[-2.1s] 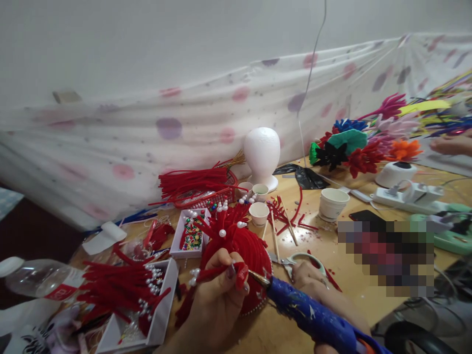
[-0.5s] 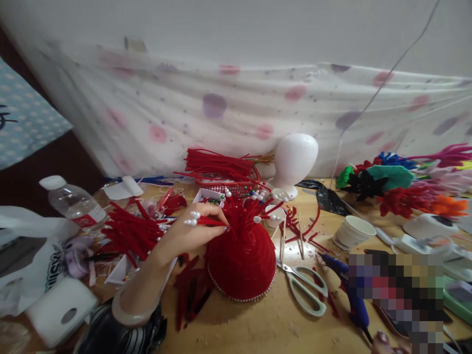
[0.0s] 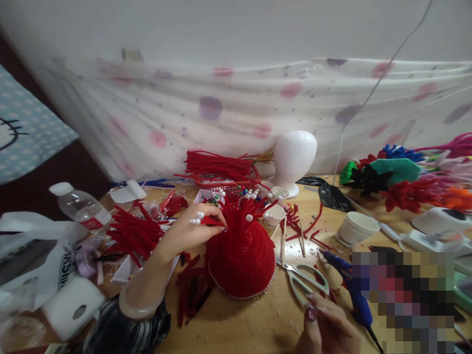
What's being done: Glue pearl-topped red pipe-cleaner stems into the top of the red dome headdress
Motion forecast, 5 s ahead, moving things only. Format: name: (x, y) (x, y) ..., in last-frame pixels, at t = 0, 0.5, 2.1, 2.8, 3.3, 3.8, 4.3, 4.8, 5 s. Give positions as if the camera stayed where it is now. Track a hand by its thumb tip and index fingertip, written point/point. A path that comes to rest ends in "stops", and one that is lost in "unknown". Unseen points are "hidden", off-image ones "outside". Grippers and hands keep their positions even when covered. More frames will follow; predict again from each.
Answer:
bunch of pearl-topped red pipe cleaners: (209, 221) (214, 218) (229, 210) stops
wooden chopstick: (302, 232) (302, 232) hidden (276, 250) (276, 257) (274, 266) stops
left hand: (222, 227)/(227, 229) (226, 226)/(231, 227) (232, 220)/(236, 221) (233, 220)/(238, 219) stops
right hand: (306, 306)/(311, 308) (282, 269)/(283, 264) unknown

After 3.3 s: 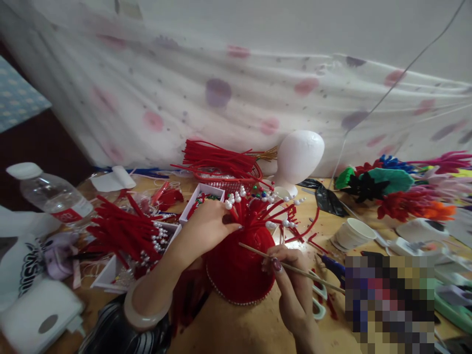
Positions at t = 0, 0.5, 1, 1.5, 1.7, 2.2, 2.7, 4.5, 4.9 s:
wooden chopstick: (291, 267) (292, 279) (290, 276) (290, 278) (290, 277) (288, 278) (282, 279) (265, 251) (273, 254)
right hand: (275, 260)/(271, 262) (274, 270)/(270, 270) (269, 266)/(265, 270) (270, 267)/(266, 270) (270, 266)/(265, 270) (275, 274)/(272, 276) (269, 275)/(264, 276) (275, 266)/(264, 272) (273, 258)/(260, 266)

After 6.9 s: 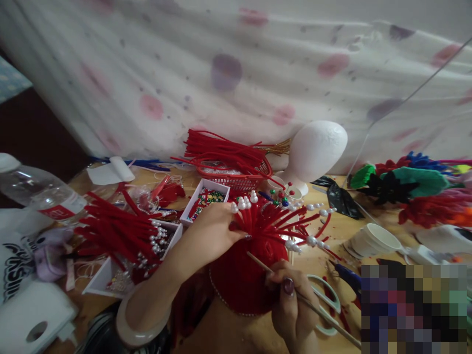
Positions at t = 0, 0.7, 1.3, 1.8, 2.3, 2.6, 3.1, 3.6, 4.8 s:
bunch of pearl-topped red pipe cleaners: (246, 217) (246, 218) (246, 215) (247, 215) (256, 215) (254, 212) stops
wooden chopstick: (301, 298) (302, 300) (297, 304) (293, 300) (288, 310) (291, 307) (292, 311) (287, 305) (298, 313)
left hand: (250, 231)/(261, 229) (248, 230)/(257, 230) (248, 234)/(244, 238) (249, 233)/(240, 236) stops
right hand: (282, 280)/(270, 282) (282, 279)/(269, 283) (280, 285)/(266, 285) (274, 280)/(262, 282) (276, 300)/(262, 292) (276, 288)/(262, 284) (274, 305)/(268, 284) (263, 284)/(259, 275) (276, 294)/(271, 281)

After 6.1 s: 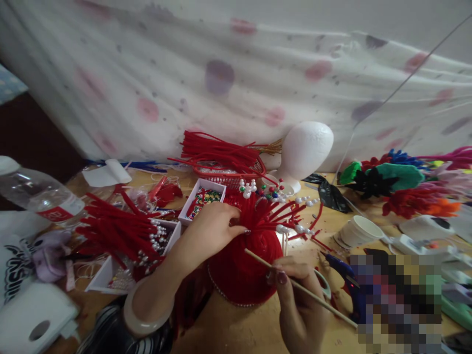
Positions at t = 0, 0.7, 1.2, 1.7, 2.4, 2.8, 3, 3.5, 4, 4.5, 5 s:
wooden chopstick: (299, 286) (295, 287) (293, 289) (295, 285) (299, 275) (292, 271) stops
left hand: (245, 225)/(236, 232) (244, 226)/(234, 231) (245, 226)/(236, 232) (245, 226)/(235, 232) (245, 226)/(234, 234) (245, 226)/(236, 233) (245, 225)/(236, 231) (245, 227)/(236, 231) (239, 227)/(239, 230) (242, 224)/(250, 230) (240, 225)/(244, 231)
right hand: (280, 270)/(275, 273) (276, 271)/(271, 284) (266, 267)/(262, 271) (273, 268)/(269, 274) (280, 261)/(276, 273) (268, 254)/(265, 265) (267, 256)/(264, 264) (270, 256)/(267, 264) stops

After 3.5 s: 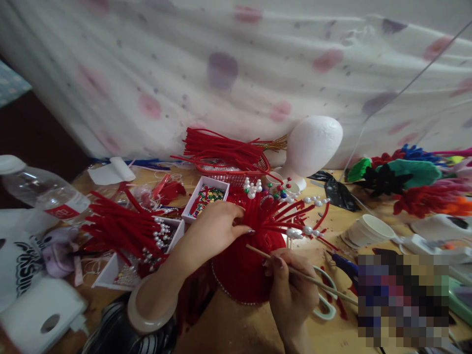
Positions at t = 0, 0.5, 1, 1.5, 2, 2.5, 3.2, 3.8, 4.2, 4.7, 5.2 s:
bunch of pearl-topped red pipe cleaners: (252, 206) (246, 206) (254, 209) (257, 205) (251, 205) (248, 204) (251, 206) (254, 207) (253, 209) (248, 213) (261, 210)
wooden chopstick: (301, 273) (301, 272) (300, 274) (301, 273) (311, 277) (315, 279) (313, 279) (306, 284) (308, 282) (304, 282) (307, 286)
left hand: (249, 226)/(239, 230) (243, 226)/(243, 229) (246, 223)/(254, 229) (244, 224)/(247, 230) (242, 225)/(248, 226) (241, 226)/(244, 223) (246, 228)/(247, 226) (245, 229)/(249, 227) (246, 229)/(252, 228) (244, 230)/(248, 230) (248, 229)/(245, 230)
right hand: (274, 256)/(271, 264) (277, 255)/(271, 263) (274, 256)/(271, 263) (275, 255)/(270, 262) (292, 258)/(283, 263) (286, 258)/(280, 264) (283, 259)/(279, 264) (278, 261)/(272, 269) stops

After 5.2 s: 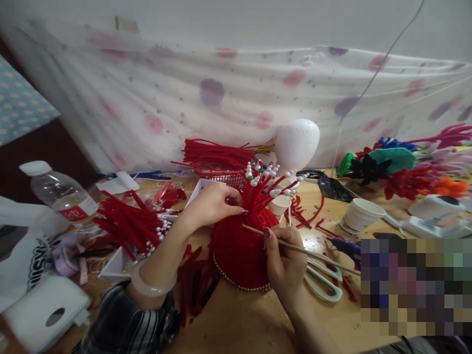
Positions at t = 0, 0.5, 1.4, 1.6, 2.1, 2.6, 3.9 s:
bunch of pearl-topped red pipe cleaners: (251, 190) (239, 191) (240, 189) (240, 189) (240, 189) (232, 189) (238, 192)
wooden chopstick: (299, 249) (322, 282) (274, 264) stops
left hand: (243, 211)/(241, 212) (237, 215)/(239, 209) (244, 251)/(241, 224) (243, 250)/(243, 224) (231, 218)/(220, 204) (243, 196)/(230, 184) (240, 206)/(241, 202)
right hand: (269, 232)/(268, 242) (294, 253)/(286, 261) (278, 236)/(270, 224) (277, 235)/(268, 224) (276, 235)/(268, 223) stops

